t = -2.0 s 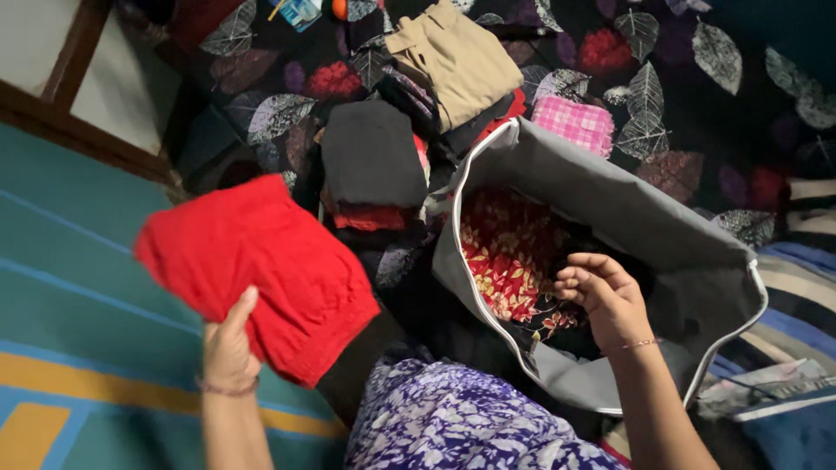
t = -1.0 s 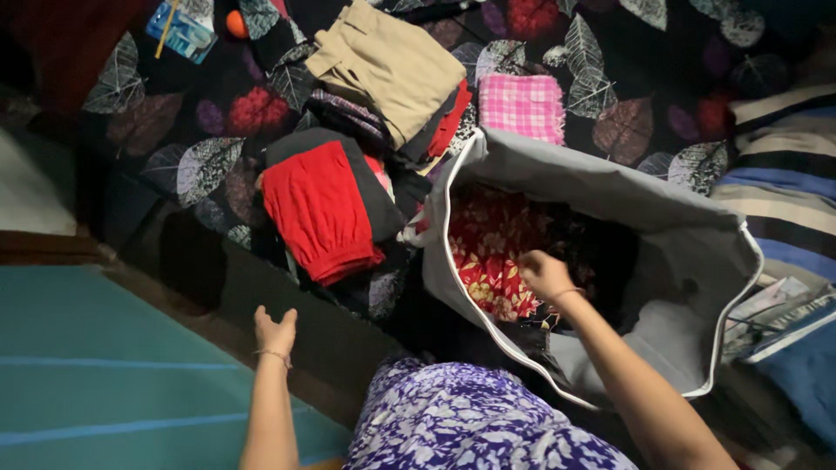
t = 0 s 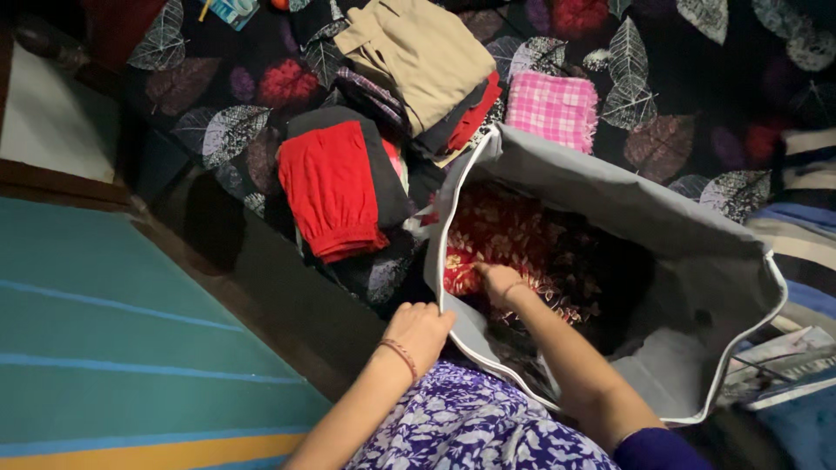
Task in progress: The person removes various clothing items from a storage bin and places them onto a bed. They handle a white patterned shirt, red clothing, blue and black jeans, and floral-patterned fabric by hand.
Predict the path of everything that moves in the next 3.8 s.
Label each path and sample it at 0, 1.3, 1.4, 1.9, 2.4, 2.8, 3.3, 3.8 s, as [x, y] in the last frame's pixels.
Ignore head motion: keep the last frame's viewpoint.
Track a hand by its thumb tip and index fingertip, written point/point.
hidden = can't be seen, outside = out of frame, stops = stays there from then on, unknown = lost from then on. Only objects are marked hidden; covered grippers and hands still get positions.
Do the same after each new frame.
red floral garment: [490, 244] [438, 294] [434, 341] [354, 368] [341, 346] [342, 293] [326, 181] [337, 174]
left hand: [440, 330]/[444, 325] [460, 323]/[481, 297] [430, 331]/[455, 305] [341, 357]/[380, 332] [238, 336]/[290, 312] [306, 300]/[307, 277] [292, 212]/[256, 199] [330, 266]/[302, 252]
right hand: [490, 283]/[478, 263] [536, 398]/[479, 349] [480, 436]/[419, 391] [448, 360]/[446, 287] [405, 330]/[394, 303] [387, 284]/[377, 257] [388, 181]/[388, 154] [515, 210]/[508, 194]

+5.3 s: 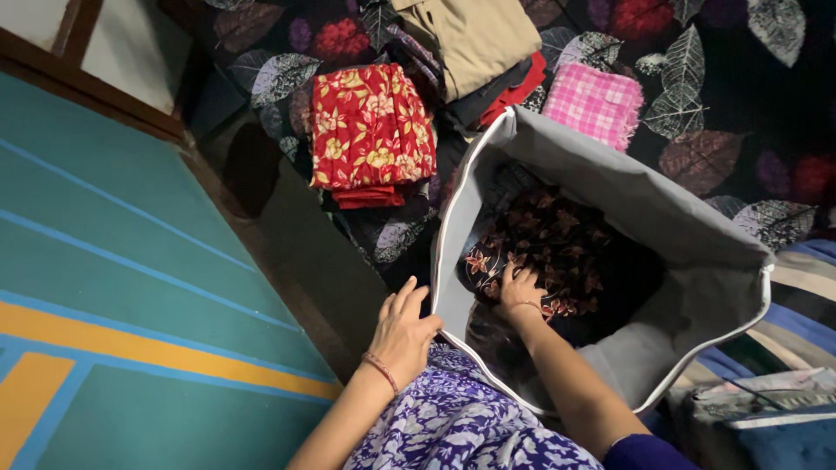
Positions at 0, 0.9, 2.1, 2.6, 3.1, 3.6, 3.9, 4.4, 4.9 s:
black floral garment: [542, 255] [543, 252] [571, 272] [392, 319] [338, 310] [347, 317] [364, 307] [348, 253] [336, 188]
left hand: [432, 332]/[437, 326] [432, 332]/[436, 325] [464, 312]/[466, 278] [429, 305]/[449, 280] [384, 322]/[415, 304] [319, 305]/[361, 291] [254, 271]/[292, 252] [305, 237]/[307, 216] [300, 177]/[301, 158]
right hand: [496, 301]/[512, 261] [506, 273]/[509, 262] [613, 285]/[602, 248] [384, 416]/[348, 369] [482, 306]/[496, 256] [414, 311]/[406, 304] [407, 305]/[400, 284] [377, 241]/[372, 223] [358, 172]/[358, 161]

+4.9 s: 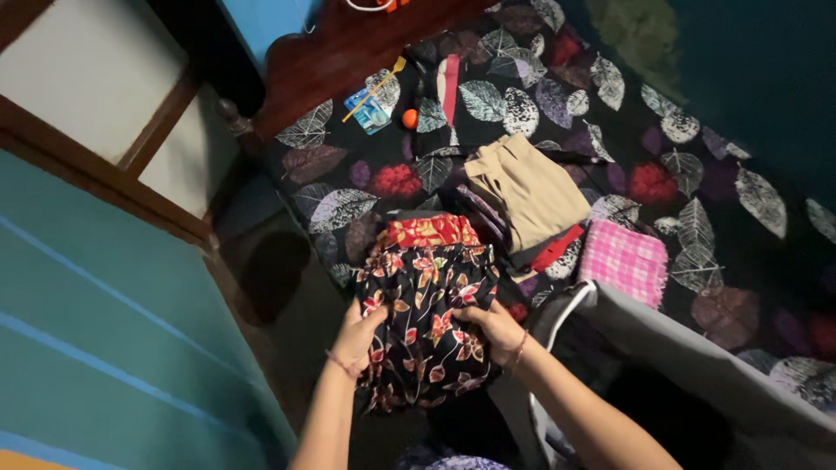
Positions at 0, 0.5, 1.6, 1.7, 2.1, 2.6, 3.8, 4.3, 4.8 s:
black floral garment: [426, 324] [433, 282] [456, 264] stops
gray fabric storage bin: [679, 398] [679, 398] [679, 398] [679, 398] [645, 420] [651, 427] [651, 450] [660, 451] [669, 454]
left hand: [386, 309]/[384, 287] [403, 285]/[379, 260] [514, 358]/[503, 317] [538, 373]/[529, 332] [551, 420]/[547, 381] [551, 455]/[551, 422] outside/[554, 447] outside/[548, 438] outside/[547, 435]
right hand: [457, 314]/[453, 299] [461, 270]/[472, 263] [607, 346]/[599, 336] [617, 359]/[610, 350] [623, 405]/[626, 402] [614, 445]/[623, 430] [612, 454]/[610, 429] [611, 449]/[608, 429] [611, 447]/[609, 428]

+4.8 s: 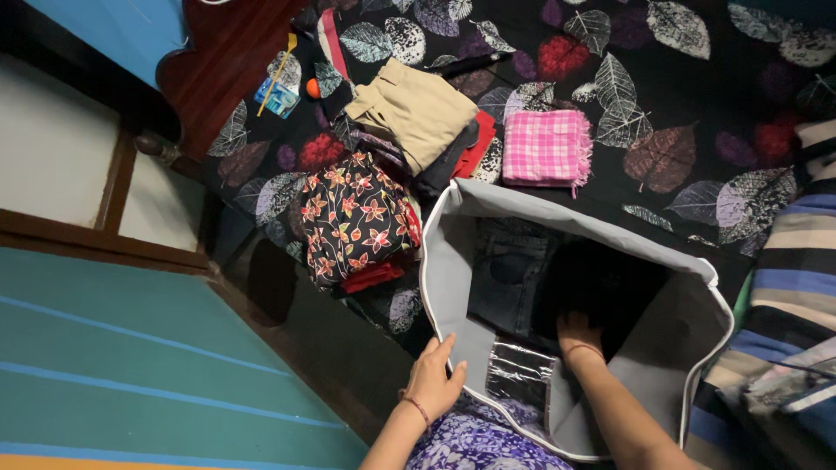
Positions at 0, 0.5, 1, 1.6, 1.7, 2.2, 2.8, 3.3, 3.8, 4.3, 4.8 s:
black collared shirt: [601, 294] [604, 287] [588, 296] [546, 299] [541, 300] [454, 339] [395, 372] [404, 370] [411, 373] [384, 373] [320, 323]
gray fabric storage bin: [571, 317] [575, 313] [575, 310] [577, 313] [575, 312] [588, 306] stops
left hand: [462, 364]/[453, 335] [462, 363]/[451, 333] [462, 362]/[451, 330] [464, 360]/[450, 324] [464, 356]/[452, 321] [439, 319]/[460, 303] [382, 323]/[416, 302] [340, 329]/[385, 305] [363, 361]/[380, 350] [349, 376]/[357, 361] [295, 333]/[297, 320]
right hand: [562, 329]/[560, 313] [568, 302]/[565, 299] [592, 283]/[594, 259] [588, 292]/[578, 264] [586, 292]/[574, 262] [521, 405]/[471, 358] [488, 368]/[489, 314] [477, 370]/[468, 348] [470, 369]/[457, 333] [464, 359]/[446, 344] [485, 351]/[474, 337]

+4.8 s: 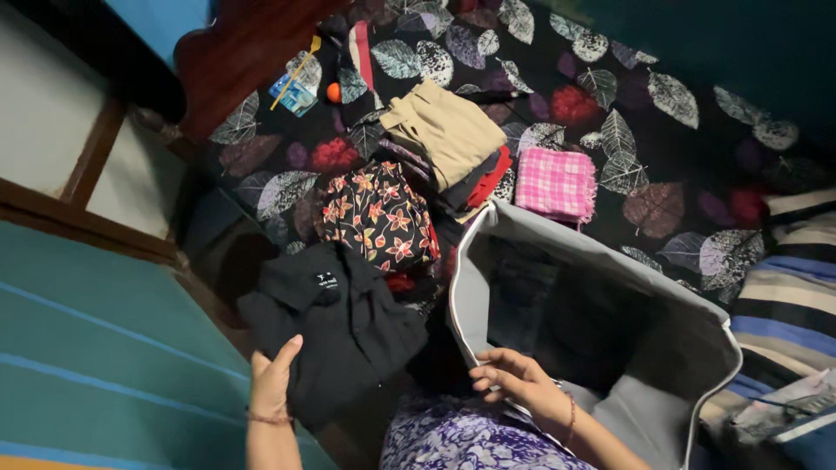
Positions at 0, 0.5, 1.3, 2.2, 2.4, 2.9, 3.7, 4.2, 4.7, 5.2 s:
black collared shirt: [333, 329] [337, 263] [371, 226] [372, 244] [373, 246] [375, 244] [370, 233] stops
gray fabric storage bin: [590, 334] [590, 334] [576, 363] [566, 365] [567, 368] [571, 366] [587, 338] [595, 337] [610, 346] [617, 352]
left hand: [297, 337]/[297, 325] [311, 268]/[309, 255] [339, 233]/[341, 218] [358, 290]/[345, 270] [360, 289]/[344, 269] [356, 284]/[320, 261] [468, 347]/[488, 302] [503, 360]/[509, 353] [461, 371]/[474, 356] [492, 420]/[489, 423]
right hand: [490, 372]/[477, 359] [471, 357]/[466, 342] [462, 378]/[476, 346] [462, 371]/[475, 343] [471, 371]/[475, 342] [474, 367]/[477, 346] [508, 376]/[516, 347] [569, 436]/[559, 399] [563, 467]/[570, 464] [555, 433]/[551, 419]

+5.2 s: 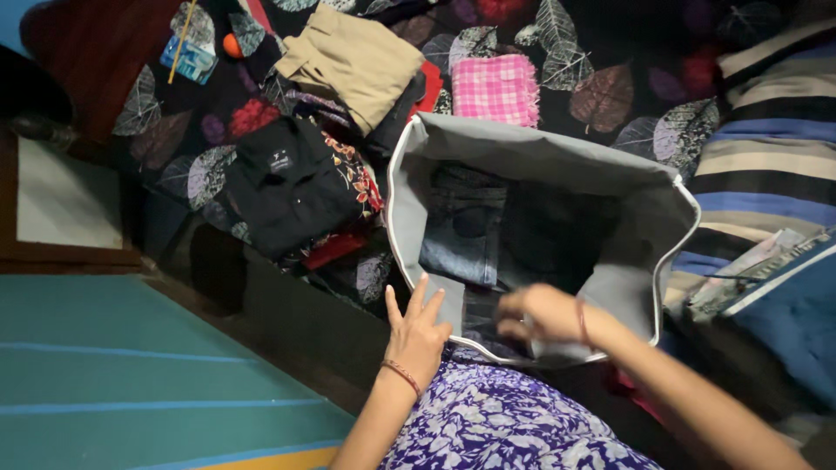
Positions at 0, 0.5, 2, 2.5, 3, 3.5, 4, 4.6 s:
folded blue jeans: [465, 227] [465, 227] [462, 214] [524, 244] [512, 238] [399, 305] [341, 331] [434, 332]
gray fabric storage bin: [538, 239] [545, 223] [540, 221] [539, 223] [555, 263] stops
left hand: [442, 331]/[441, 335] [434, 332]/[435, 336] [444, 327]/[443, 330] [447, 319]/[450, 307] [450, 317]/[455, 285] [292, 251]/[349, 251] [252, 316]/[296, 251] [319, 307]/[384, 244]
right hand: [503, 329]/[499, 318] [486, 260]/[491, 260] [479, 229]/[480, 227] [565, 258]/[553, 252] [590, 297]/[571, 277] [494, 362]/[485, 314] [423, 370]/[435, 302] [501, 371]/[515, 309]

